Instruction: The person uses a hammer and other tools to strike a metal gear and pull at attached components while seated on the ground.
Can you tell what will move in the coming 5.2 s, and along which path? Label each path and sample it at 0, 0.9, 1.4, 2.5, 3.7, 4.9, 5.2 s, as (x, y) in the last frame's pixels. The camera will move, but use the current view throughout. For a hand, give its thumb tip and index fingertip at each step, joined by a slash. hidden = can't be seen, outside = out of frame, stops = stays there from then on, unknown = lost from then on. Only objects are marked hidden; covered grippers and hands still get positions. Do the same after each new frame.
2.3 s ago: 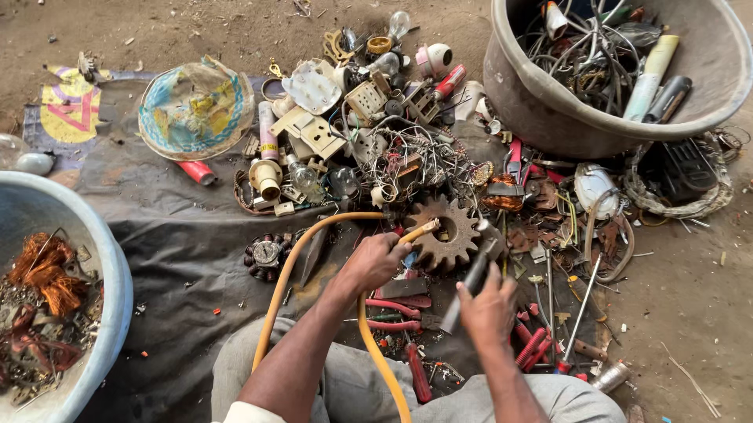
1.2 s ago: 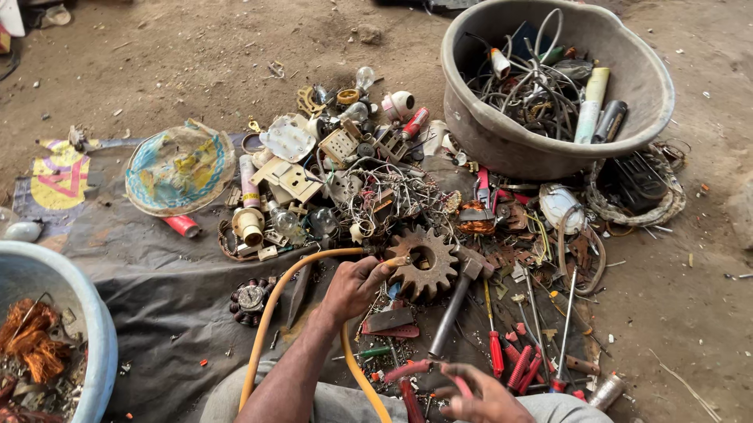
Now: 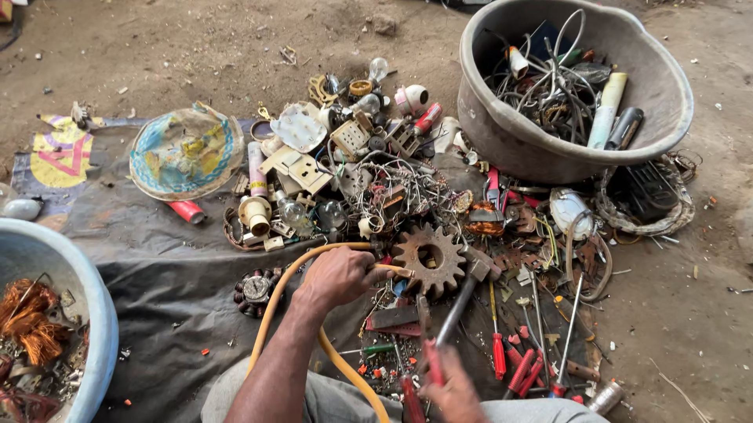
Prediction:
red-handled pliers: (429, 343) (436, 318) (437, 326) (434, 317) (440, 319) stops
left hand: (391, 275)/(365, 278) (395, 282)/(366, 291) (402, 280)/(389, 288) (411, 285)/(381, 294) (427, 297)/(398, 304) (413, 295)/(391, 292) (413, 305)/(407, 295)
right hand: (423, 384)/(424, 347) (445, 349)/(439, 336) (443, 374)/(427, 349) (432, 359)/(425, 324) (438, 354)/(424, 329) (439, 358)/(438, 341) (437, 344)/(443, 315)

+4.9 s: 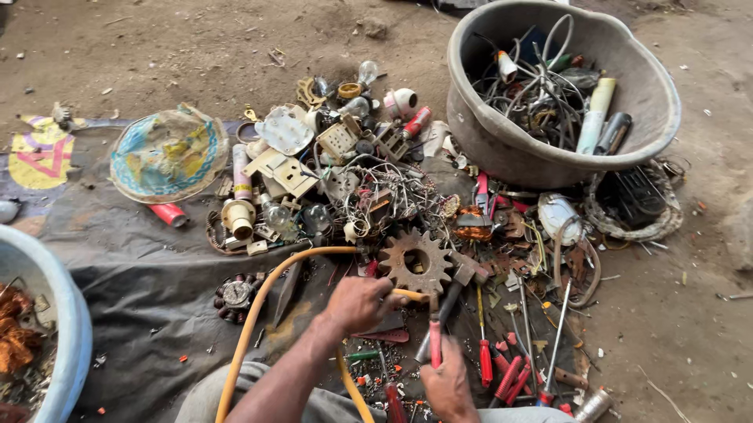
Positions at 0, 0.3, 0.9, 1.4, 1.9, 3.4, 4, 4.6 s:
metal hammer: (451, 297) (451, 297) (451, 297) (451, 297) (451, 297) (469, 292) (473, 282) (458, 281)
red-handled pliers: (435, 330) (432, 327) (432, 321) (432, 328) (423, 320) (383, 357) stops
left hand: (404, 301)/(382, 298) (403, 311)/(398, 301) (402, 310)/(397, 304) (412, 300)/(397, 305) (396, 306)/(389, 305) (379, 279)/(379, 278) (373, 280)/(374, 287) (380, 278)/(379, 280)
right hand: (429, 365)/(429, 348) (428, 351)/(434, 322) (428, 336)/(440, 323) (425, 368)/(424, 355) (423, 351)/(419, 339) (451, 308)/(454, 310) (461, 306)/(457, 290) (461, 298)/(448, 303)

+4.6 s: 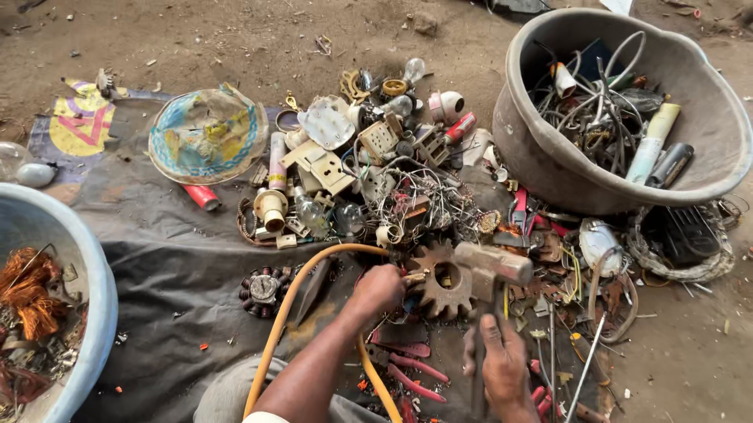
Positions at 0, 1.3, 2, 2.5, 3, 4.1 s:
metal hammer: (486, 300) (458, 337) (454, 324) (458, 321) (455, 321) (441, 298)
yellow rubber hose: (288, 298) (283, 310) (288, 289) (279, 281) (277, 286) (287, 299)
left hand: (403, 284)/(401, 286) (388, 270)/(389, 261) (411, 286)/(402, 281) (404, 278)/(397, 280) (391, 282)/(389, 283) (399, 291)/(399, 282)
right hand: (489, 318)/(473, 320) (337, 320)/(338, 297) (439, 335)/(446, 331) (448, 318)/(446, 320) (443, 321)/(445, 331) (435, 316)/(448, 319)

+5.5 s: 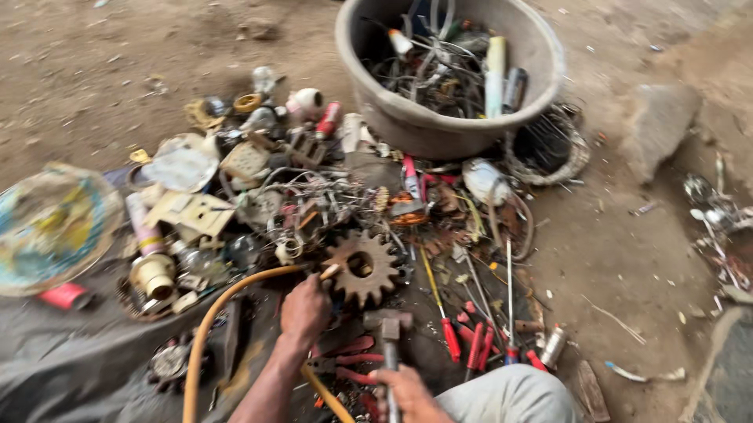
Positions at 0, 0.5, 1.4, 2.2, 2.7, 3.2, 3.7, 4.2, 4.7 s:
metal hammer: (391, 352) (378, 355) (378, 355) (378, 355) (378, 355) (388, 362) (404, 349) (384, 294) (381, 302)
yellow rubber hose: (208, 320) (222, 299) (242, 283) (231, 290) (208, 338) (220, 340) (207, 346) (213, 359) (215, 358)
round white plastic cover: (485, 181) (485, 181) (487, 188) (460, 219) (462, 231) stops
left hand: (325, 285)/(320, 288) (327, 285)/(316, 290) (319, 285)/(305, 292) (327, 283)/(316, 292) (326, 285)/(324, 284) (349, 291)/(357, 288) (336, 294)/(335, 293) (336, 302)/(335, 307) (337, 304)/(338, 307)
right hand: (375, 375)/(376, 374) (414, 361)/(421, 334) (481, 205)/(502, 189) (442, 259)/(455, 217) (397, 357)/(404, 352) (381, 356)/(393, 348) (390, 374)/(393, 372) (386, 318)/(396, 300) (388, 320)/(393, 303)

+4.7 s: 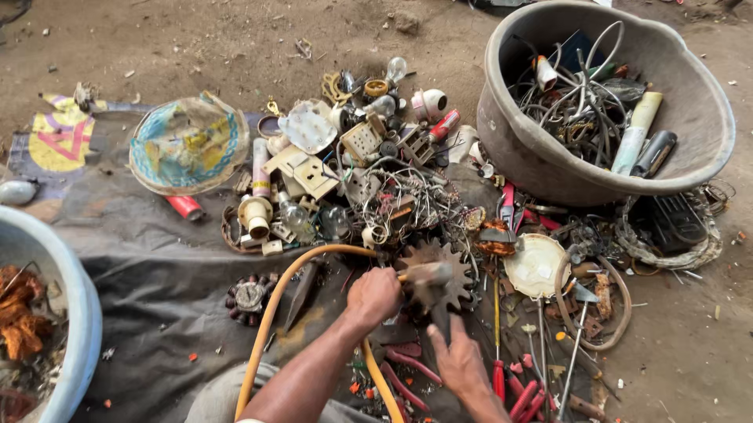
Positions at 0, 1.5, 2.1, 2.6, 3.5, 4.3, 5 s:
metal hammer: (438, 303) (487, 279) (437, 291) (454, 308) (461, 304) stops
red-handled pliers: (400, 371) (400, 371) (400, 371) (400, 371) (400, 371) (391, 360) (421, 339)
left hand: (391, 289)/(390, 293) (385, 288)/(388, 266) (388, 292)/(387, 276) (413, 290)/(415, 294) (412, 311)/(413, 304) (409, 303)/(404, 285) (374, 253)/(360, 274)
right hand: (439, 322)/(447, 308) (470, 317)/(483, 296) (440, 314)/(448, 298) (442, 316)/(461, 290) (429, 297)/(437, 294) (395, 350)/(411, 342) (448, 385)/(408, 340)

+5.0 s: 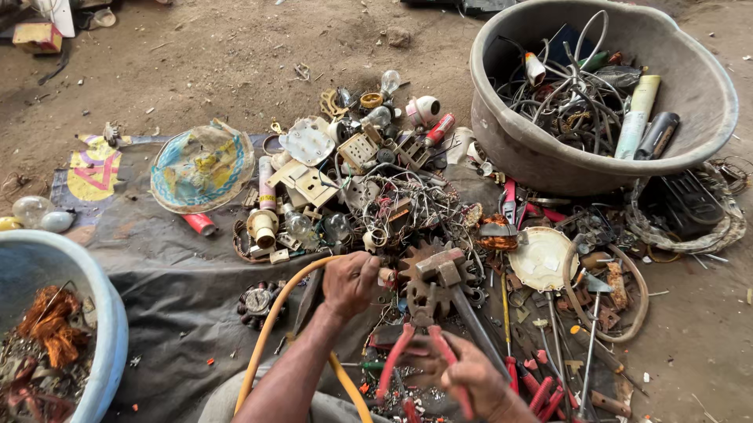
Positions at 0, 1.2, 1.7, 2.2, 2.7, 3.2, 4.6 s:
metal hammer: (461, 301) (461, 301) (461, 301) (442, 300) (435, 290) (523, 326) (461, 306)
red-handled pliers: (421, 335) (413, 355) (399, 352) (402, 361) stops
left hand: (373, 255)/(363, 277) (377, 273)/(358, 277) (386, 272)/(379, 275) (396, 277)/(388, 289) (393, 287)/(392, 286) (397, 288)/(397, 291) (396, 282)/(393, 289)
right hand: (451, 379)/(411, 338) (459, 397)/(434, 382) (406, 380)/(417, 359) (446, 302)/(438, 318) (436, 312)/(446, 321) (455, 328)/(464, 338) (464, 327)/(462, 349)

